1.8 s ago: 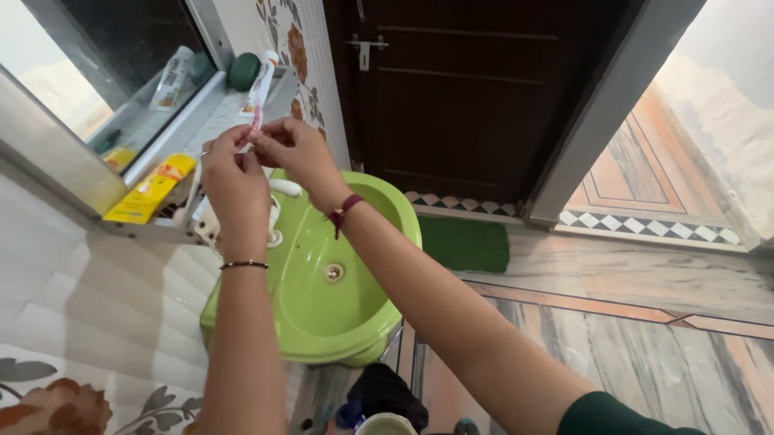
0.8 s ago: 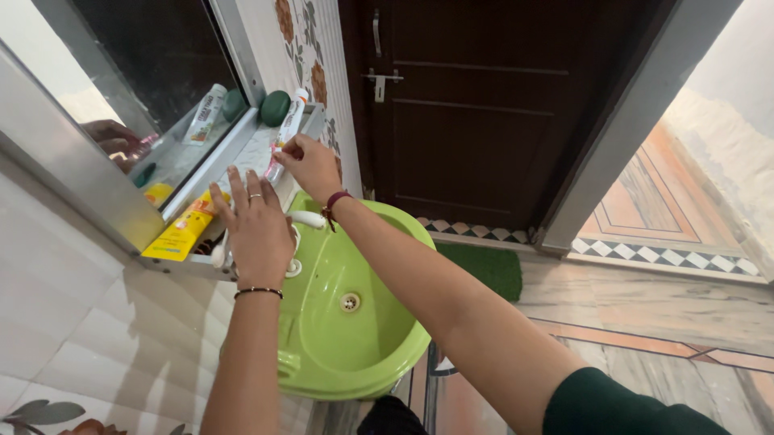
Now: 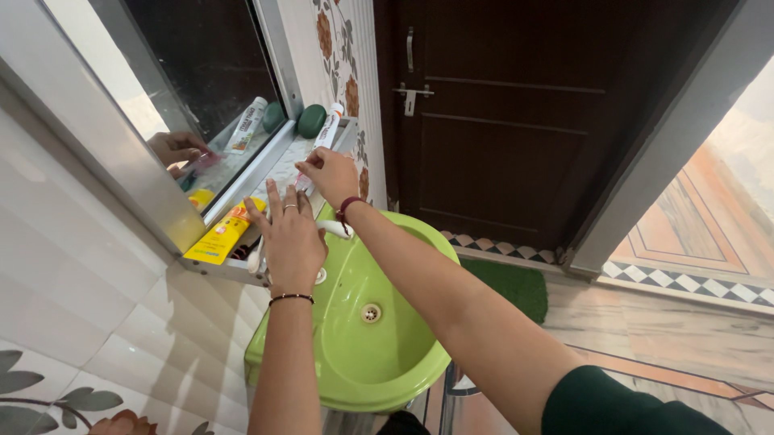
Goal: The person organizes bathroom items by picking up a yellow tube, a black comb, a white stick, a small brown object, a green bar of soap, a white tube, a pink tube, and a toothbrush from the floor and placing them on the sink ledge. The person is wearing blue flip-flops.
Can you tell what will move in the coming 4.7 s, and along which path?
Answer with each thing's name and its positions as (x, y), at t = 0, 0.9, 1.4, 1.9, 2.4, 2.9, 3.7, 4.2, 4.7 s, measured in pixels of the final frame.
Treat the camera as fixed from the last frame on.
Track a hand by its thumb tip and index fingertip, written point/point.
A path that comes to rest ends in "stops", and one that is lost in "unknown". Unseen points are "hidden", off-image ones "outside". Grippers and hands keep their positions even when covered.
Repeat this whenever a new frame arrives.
left hand: (318, 232)/(298, 193) (315, 235)/(300, 184) (315, 234)/(300, 188) (315, 238)/(297, 190) (324, 241)/(299, 192) (322, 245)/(318, 212) (440, 278)/(425, 246) (520, 288)/(507, 261) (575, 303)/(558, 279)
right hand: (297, 166)/(309, 166) (301, 180)/(313, 160) (304, 184)/(315, 158) (303, 187)/(310, 163) (304, 192)/(305, 169) (331, 234)/(316, 198) (434, 288)/(430, 248) (513, 298)/(514, 262) (566, 311)/(564, 280)

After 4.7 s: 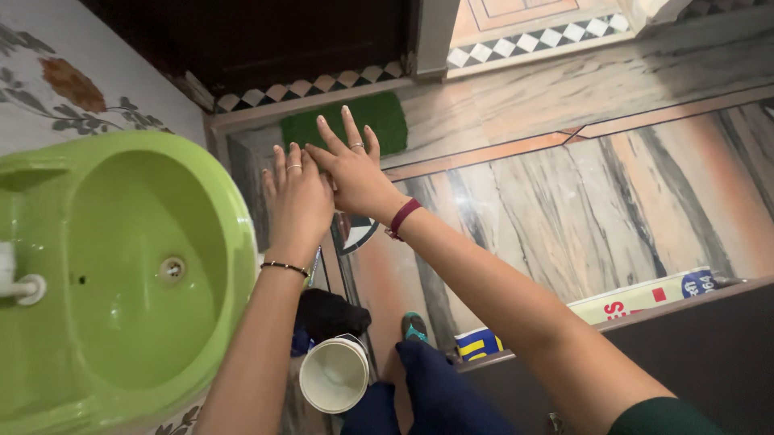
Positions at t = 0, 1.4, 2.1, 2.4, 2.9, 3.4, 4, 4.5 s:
purple and white toothbrush: hidden (323, 237) (323, 237) (336, 227) (344, 224) (351, 212) (381, 147) (389, 200)
left hand: (326, 175)/(304, 151) (344, 210)/(338, 199) (342, 239)/(335, 232) (332, 244)/(326, 235) (340, 244)/(338, 241) (351, 228)/(351, 226) (368, 193)/(366, 192) (359, 183)/(347, 187)
right hand: (325, 186)/(309, 149) (343, 213)/(338, 197) (343, 243)/(335, 230) (348, 250)/(339, 235) (351, 251)/(343, 240) (362, 228)/(354, 221) (375, 191)/(373, 191) (371, 176)/(367, 173)

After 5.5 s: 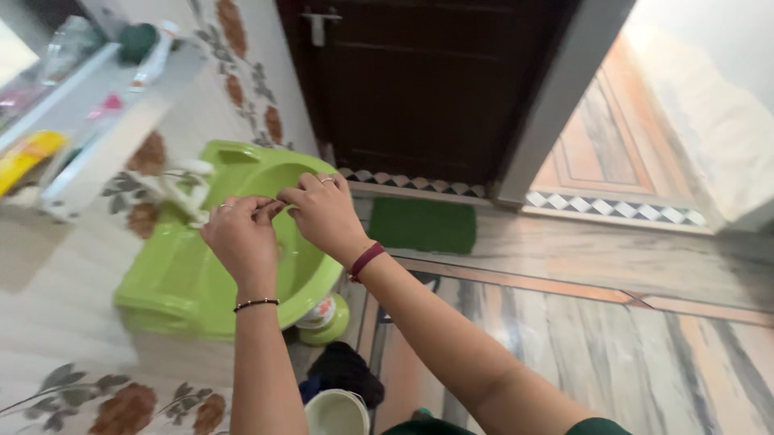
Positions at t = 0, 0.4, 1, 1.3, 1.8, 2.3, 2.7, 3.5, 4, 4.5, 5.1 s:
purple and white toothbrush: (269, 208) (153, 205) (43, 169) (45, 158) (49, 147) (61, 154) (66, 151) (64, 148) (67, 151) (64, 158) (78, 144)
left hand: (277, 202)/(269, 206) (139, 211)/(135, 209) outside outside outside (27, 181)/(18, 177) (33, 180)/(24, 175) (35, 163)/(23, 166) (42, 185)/(38, 178) (35, 186)/(20, 171) (111, 208)/(87, 181)
right hand: (294, 211)/(283, 202) (173, 203)/(165, 201) (70, 159)/(69, 162) (69, 142)/(60, 142) (103, 143)/(66, 116) (92, 149)/(76, 140) (108, 160)/(75, 148) (98, 161)/(73, 150) (106, 160)/(79, 148) (105, 165)/(73, 148) (132, 211)/(111, 177)

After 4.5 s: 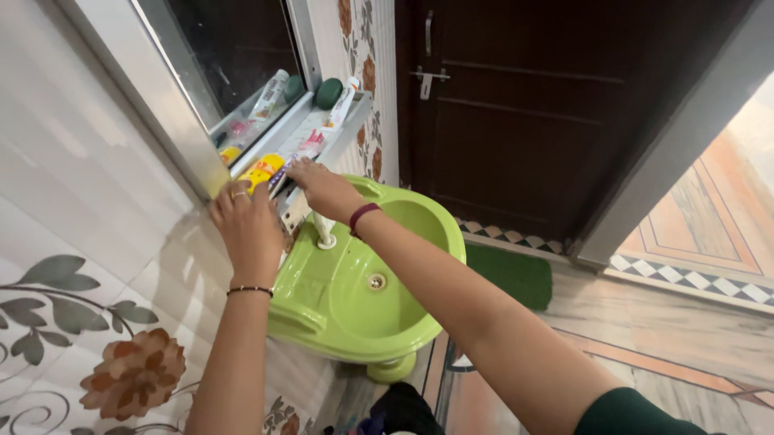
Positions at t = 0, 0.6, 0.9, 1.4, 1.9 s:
purple and white toothbrush: (276, 179) (287, 168) (287, 168) (287, 168) hidden
left hand: (272, 203)/(266, 189) (340, 231)/(328, 207) (389, 262)/(378, 233) (454, 286)/(440, 254) (542, 284)/(525, 256)
right hand: (305, 188)/(285, 171) (340, 234)/(332, 203) (390, 267)/(380, 230) (453, 292)/(443, 258) (538, 297)/(528, 261)

